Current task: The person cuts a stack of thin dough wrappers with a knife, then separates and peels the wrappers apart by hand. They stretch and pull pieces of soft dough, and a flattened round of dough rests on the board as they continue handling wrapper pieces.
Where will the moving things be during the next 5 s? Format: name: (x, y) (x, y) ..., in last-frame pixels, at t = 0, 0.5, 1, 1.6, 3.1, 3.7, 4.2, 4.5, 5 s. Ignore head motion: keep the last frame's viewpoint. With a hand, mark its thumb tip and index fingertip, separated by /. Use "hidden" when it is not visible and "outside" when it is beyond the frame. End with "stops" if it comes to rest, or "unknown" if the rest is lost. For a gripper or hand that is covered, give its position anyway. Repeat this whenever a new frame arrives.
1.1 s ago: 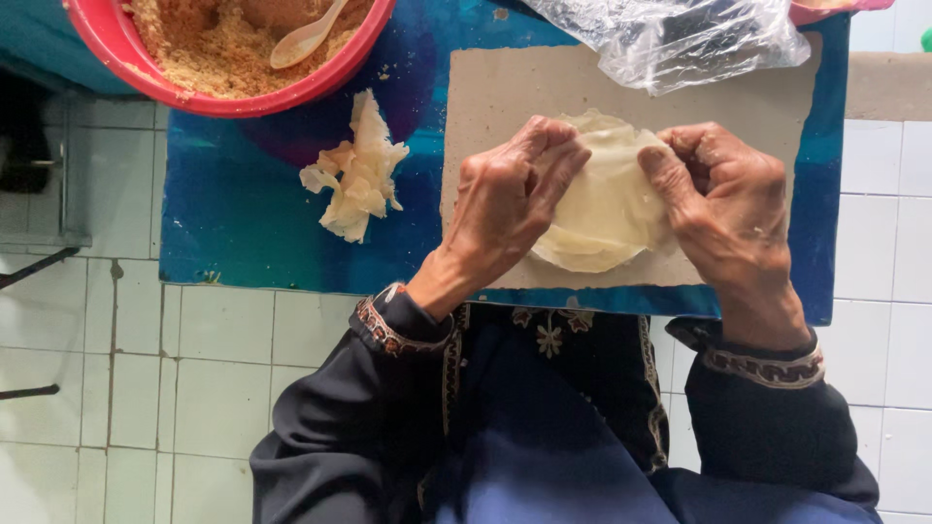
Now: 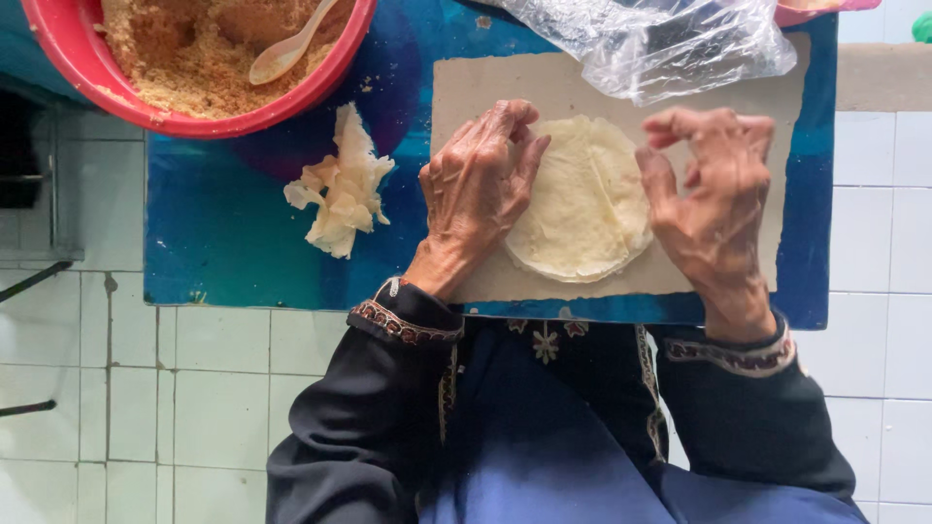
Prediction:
torn dough wrapper scraps: (342, 185) (342, 185) (342, 185) (342, 185) (343, 180) (353, 174) (338, 170) (358, 161) (396, 154)
left hand: (546, 142)/(528, 117) (546, 148)/(527, 113) (544, 207)/(541, 160) (548, 284)/(556, 247) (311, 159)/(321, 146) (346, 161)/(326, 129) (328, 155)/(318, 124) (386, 182)/(331, 124) (364, 166)/(330, 125)
right hand: (635, 156)/(648, 132) (567, 288)/(573, 269) (594, 289)/(593, 262) (619, 268)/(627, 270) (536, 244)/(543, 238) (394, 176)/(399, 165) (382, 216)/(356, 173) (402, 158)/(399, 148) (445, 95)/(429, 99)

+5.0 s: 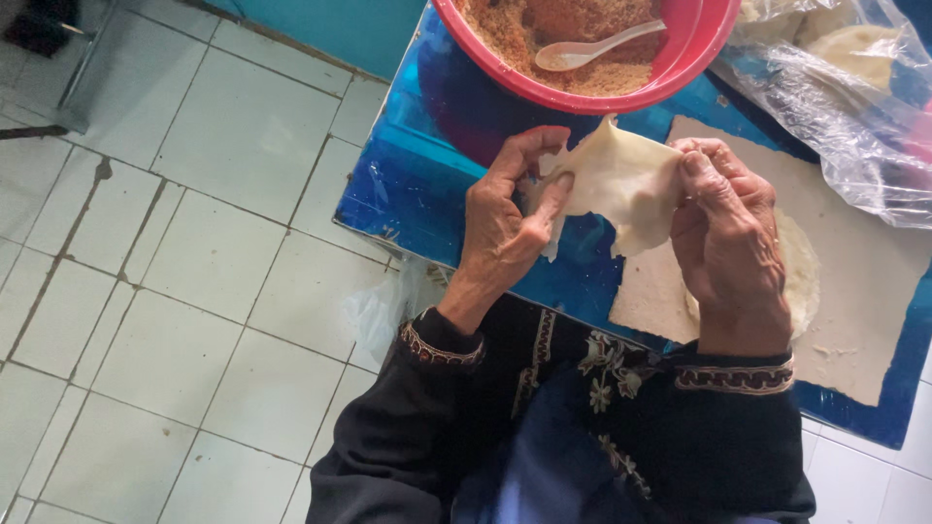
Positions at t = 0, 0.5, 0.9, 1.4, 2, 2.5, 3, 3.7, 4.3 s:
torn dough wrapper scraps: (612, 182) (553, 193) (551, 193) (590, 146) stops
thin dough wrapper piece: hidden (676, 168) (614, 166) (612, 184) (609, 223) (623, 219) (584, 203) (589, 202) (690, 209)
left hand: (573, 180)/(561, 132) (597, 190)/(591, 143) (493, 148)/(531, 123) (576, 196)/(569, 132) (571, 183)/(602, 167) (563, 187)/(601, 182) (576, 183)/(593, 185) (598, 228)/(591, 180) (584, 184)/(578, 157)
right hand: (697, 155)/(675, 151) (766, 135)/(736, 130) (587, 198)/(616, 153) (671, 170)/(644, 167) (649, 197)/(638, 171) (657, 173)/(647, 165) (634, 222)/(634, 168) (610, 224)/(616, 191) (811, 209)/(829, 200)

